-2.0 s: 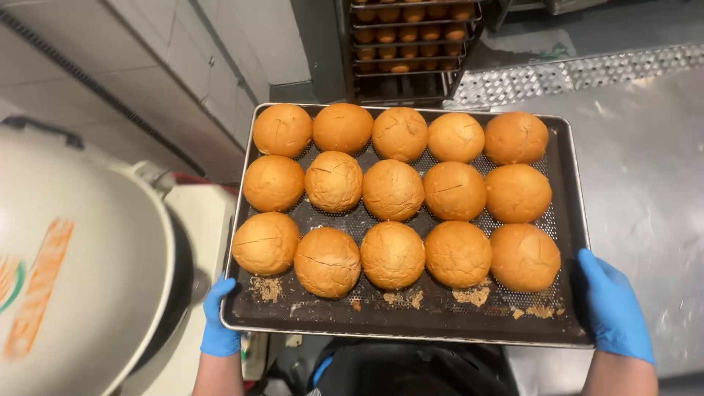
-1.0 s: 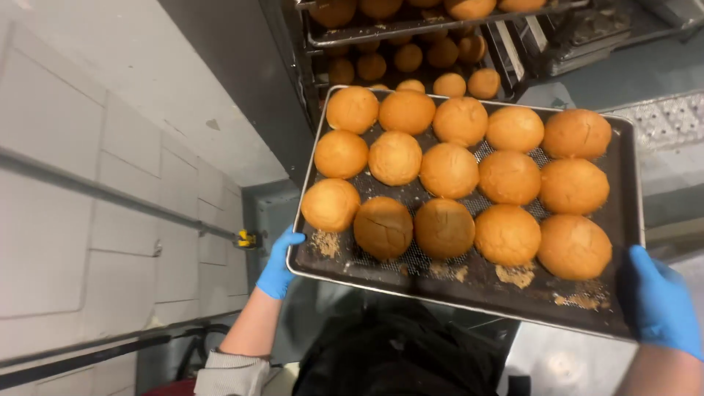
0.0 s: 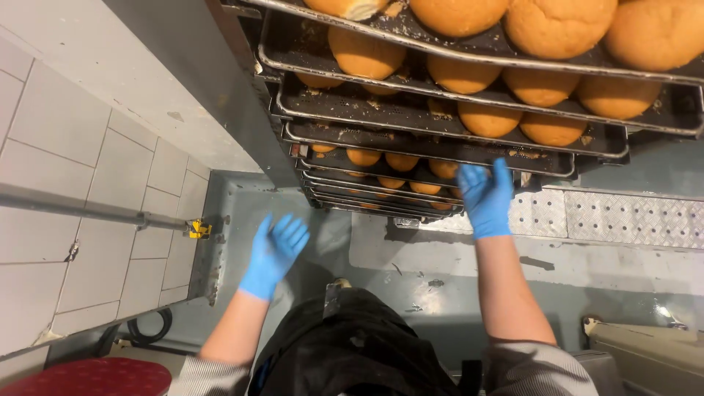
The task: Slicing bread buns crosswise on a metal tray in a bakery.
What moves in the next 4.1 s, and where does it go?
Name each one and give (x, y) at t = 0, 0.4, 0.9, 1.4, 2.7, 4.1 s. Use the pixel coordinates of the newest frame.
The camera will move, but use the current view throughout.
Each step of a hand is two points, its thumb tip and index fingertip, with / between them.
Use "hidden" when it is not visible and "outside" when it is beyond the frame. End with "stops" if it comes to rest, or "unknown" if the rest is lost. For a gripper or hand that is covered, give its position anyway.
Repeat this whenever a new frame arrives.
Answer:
perforated metal baking tray of buns: hidden (438, 150) (494, 117) (460, 157) outside outside
round golden bun: hidden hidden hidden (340, 91) outside hidden
round golden bun: hidden hidden hidden (394, 91) outside outside
round golden bun: hidden hidden hidden (449, 89) outside outside
round golden bun: hidden hidden hidden (503, 103) outside hidden
round golden bun: hidden hidden hidden (561, 94) outside outside
round golden bun: hidden hidden (406, 77) (345, 148) outside hidden
round golden bun: hidden hidden (449, 83) (400, 144) outside outside
round golden bun: hidden hidden (501, 89) (462, 140) outside outside
round golden bun: hidden hidden (547, 100) (516, 149) outside outside
round golden bun: hidden hidden (591, 109) (570, 150) outside outside
round golden bun: hidden (353, 124) (392, 112) (342, 198) outside hidden
round golden bun: hidden (395, 135) (439, 133) (406, 207) outside outside
round golden bun: hidden (435, 141) (482, 143) (458, 212) outside hidden
round golden bun: hidden (481, 149) (535, 155) (520, 219) outside hidden
round golden bun: hidden (524, 159) (585, 168) (578, 220) outside outside
left hand: (269, 216)/(291, 215) (236, 263)/(256, 258) (248, 251)/(266, 243) (221, 290)/(240, 272) outside outside
right hand: (503, 159)/(480, 156) (455, 151)/(442, 146) (499, 172)/(496, 158) (487, 244)/(476, 231) unknown

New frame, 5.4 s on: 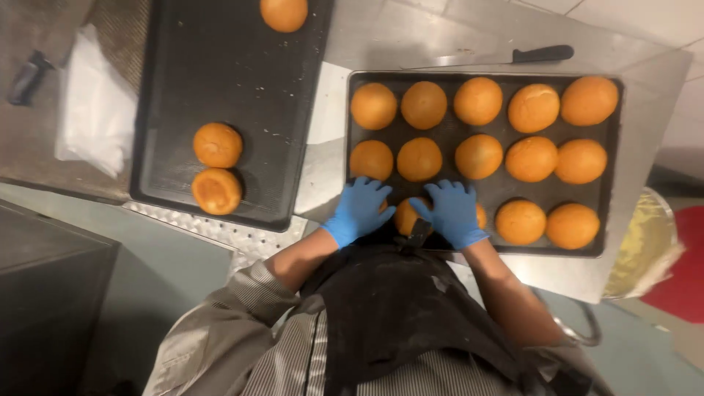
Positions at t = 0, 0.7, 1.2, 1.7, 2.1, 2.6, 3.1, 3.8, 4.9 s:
round golden bun: (424, 105) (424, 105) (424, 105) (424, 105) (424, 105) (427, 95) (427, 93) (435, 120) (432, 116)
round golden bun: (479, 100) (479, 100) (479, 100) (479, 100) (479, 100) (477, 89) (460, 111) (487, 130) (487, 130)
round golden bun: (590, 100) (590, 100) (590, 100) (590, 100) (590, 100) (590, 100) (590, 100) (596, 99) (569, 107)
round golden bun: (372, 161) (372, 161) (372, 161) (364, 150) (368, 146) (379, 137) (379, 137) (379, 137) (380, 152)
round golden bun: (479, 156) (479, 156) (479, 156) (470, 153) (458, 185) stops
round golden bun: (580, 161) (580, 161) (580, 161) (580, 161) (580, 161) (580, 161) (580, 161) (580, 161) (572, 178)
round golden bun: (368, 207) (359, 193) (369, 201) stops
round golden bun: (464, 217) (454, 211) (455, 219) (452, 225) stops
left hand: (393, 211)/(389, 192) (405, 201)/(400, 179) (420, 208)/(421, 192) (418, 154)/(404, 135) (427, 148)/(414, 126) (431, 91)/(418, 77) (446, 101)/(420, 78) (457, 123)/(449, 93) (379, 148)/(358, 121)
right hand: (414, 202)/(427, 189) (434, 198)/(444, 186) (437, 214)/(444, 202) (438, 147)/(455, 143) (440, 129)/(442, 126) (469, 82)/(477, 72) (462, 103)/(476, 91) (543, 93)/(560, 84) (558, 151)/(570, 146)

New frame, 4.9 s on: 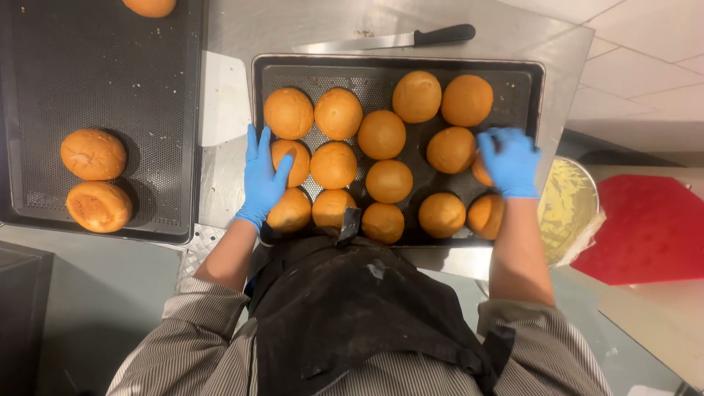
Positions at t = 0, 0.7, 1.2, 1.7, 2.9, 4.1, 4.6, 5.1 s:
long serrated bread knife with black handle: (391, 41) (391, 41) (391, 41) (391, 41) (391, 41) (404, 46) (422, 100) (277, 144)
round golden bun: (288, 113) (288, 113) (288, 113) (288, 113) (288, 113) (322, 126) (284, 153) (249, 215)
round golden bun: (338, 113) (338, 113) (338, 113) (338, 113) (358, 108) (390, 110) stops
round golden bun: (493, 167) (489, 187) stops
round golden bun: (442, 215) (441, 220) (445, 235) stops
round golden bun: (487, 216) (487, 216) (496, 222) (492, 221) (505, 228) stops
left hand: (291, 156)/(266, 127) (296, 159)/(271, 129) (302, 164)/(272, 134) (300, 163)/(275, 136) (298, 139)/(294, 150) (317, 124)/(308, 98) (220, 153)/(279, 121) (181, 256)/(233, 153)
right hand: (476, 142)/(489, 135) (424, 213)/(441, 198) (431, 236)/(457, 213) (476, 217)/(504, 210) (348, 126)/(344, 100) (428, 152)/(427, 147) (408, 238)/(403, 230) (351, 275)/(359, 255)

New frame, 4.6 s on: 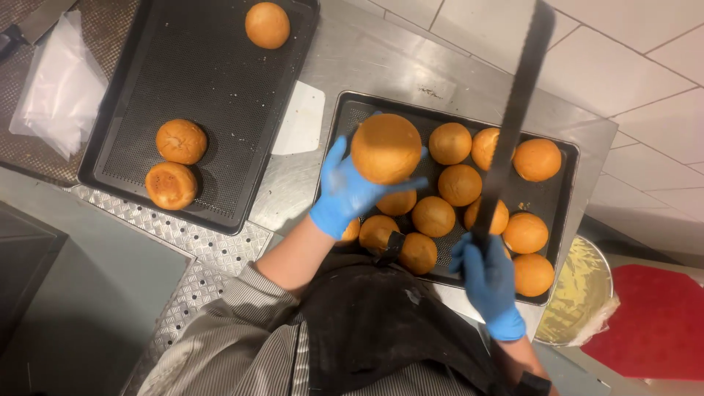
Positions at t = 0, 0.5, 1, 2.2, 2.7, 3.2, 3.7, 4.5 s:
long serrated bread knife with black handle: (513, 126) (400, 132) (388, 138) (381, 135) (385, 141) (388, 138) (378, 145) (375, 167)
round golden bun: (386, 148) (379, 176) (394, 177) (401, 190) (372, 180) (395, 196) (388, 186) (380, 184)
left hand: (345, 133)/(391, 121) (345, 184)/(381, 126) (367, 178)/(399, 147) (376, 203)/(404, 159) (337, 173)/(390, 147) (365, 185)/(397, 146) (351, 179)/(390, 139) (319, 165)/(380, 139)
right hand: (472, 245)/(467, 238) (428, 260)/(439, 242) (428, 260)/(437, 242) (419, 253)/(428, 247) (428, 270)/(436, 262) (425, 265)/(435, 258) (422, 259)/(432, 250) (428, 266)/(436, 262)

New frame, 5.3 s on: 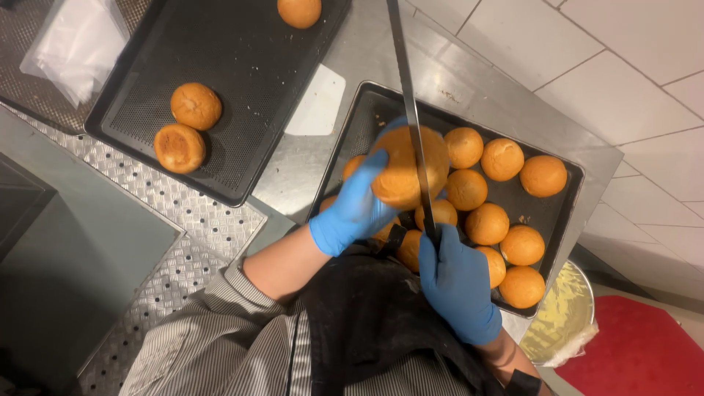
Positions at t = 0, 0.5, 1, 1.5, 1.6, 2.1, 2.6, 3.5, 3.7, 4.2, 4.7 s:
long serrated bread knife with black handle: (412, 121) (404, 116) (397, 135) (430, 142) (457, 140) (489, 157) (416, 124) (380, 130) (377, 135) (378, 151) (384, 136)
round golden bun: (409, 167) (407, 146) (407, 156) (390, 125) (386, 117) (374, 111) stops
round golden bun: (356, 171) (356, 171) (356, 171) (356, 171) (356, 171) (356, 171) (370, 171) (354, 168) (354, 177) (360, 182) (329, 185)
left hand: (380, 151)/(417, 141) (375, 130)/(421, 120) (390, 153)/(403, 135) (381, 117)/(387, 103) (380, 105)/(378, 93) (384, 146)/(382, 105) (369, 178)/(368, 164) (359, 171)/(393, 131) (354, 175)/(392, 132) (361, 179)/(394, 141) (338, 161)/(389, 144)
right hand: (423, 245)/(433, 240) (423, 248)/(433, 245) (423, 242)/(433, 239) (439, 244)/(446, 238) (455, 244)/(461, 241) (476, 249)/(479, 247) (396, 192)/(394, 181) (409, 247)/(418, 237) (408, 249)/(418, 240) (405, 254)/(415, 248) (415, 260)/(423, 255)

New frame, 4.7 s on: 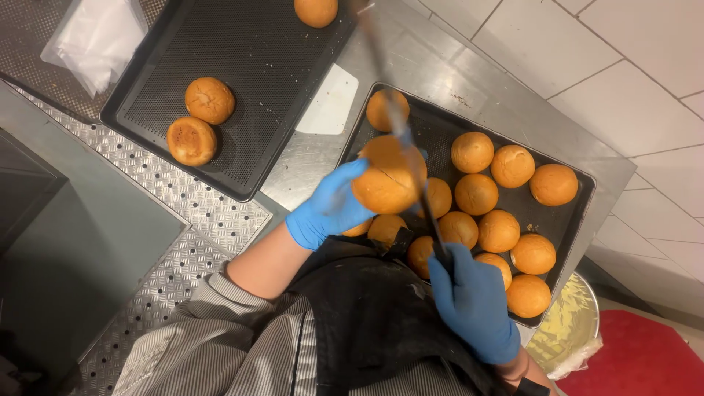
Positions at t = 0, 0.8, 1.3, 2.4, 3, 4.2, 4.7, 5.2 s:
long serrated bread knife with black handle: (404, 134) (394, 165) (390, 152) (420, 127) (412, 140) (539, 167) (571, 291) (651, 338)
round golden bun: (388, 175) (386, 161) (396, 172) (413, 168) (415, 170) (364, 145) stops
round golden bun: (435, 198) (435, 198) (435, 198) (435, 198) (435, 198) (431, 198) (478, 215) (630, 351)
left hand: (360, 156)/(409, 142) (361, 151)/(403, 127) (359, 156)/(407, 128) (388, 153)/(424, 138) (389, 148)/(427, 126) (422, 204)/(420, 168) (454, 199)/(460, 193) (612, 287)/(633, 318)
right hand: (428, 260)/(437, 255) (422, 265)/(433, 260) (415, 258)/(425, 252) (425, 250)/(436, 250) (418, 255)/(427, 251) (495, 255)/(495, 263) (517, 343)/(523, 343) outside

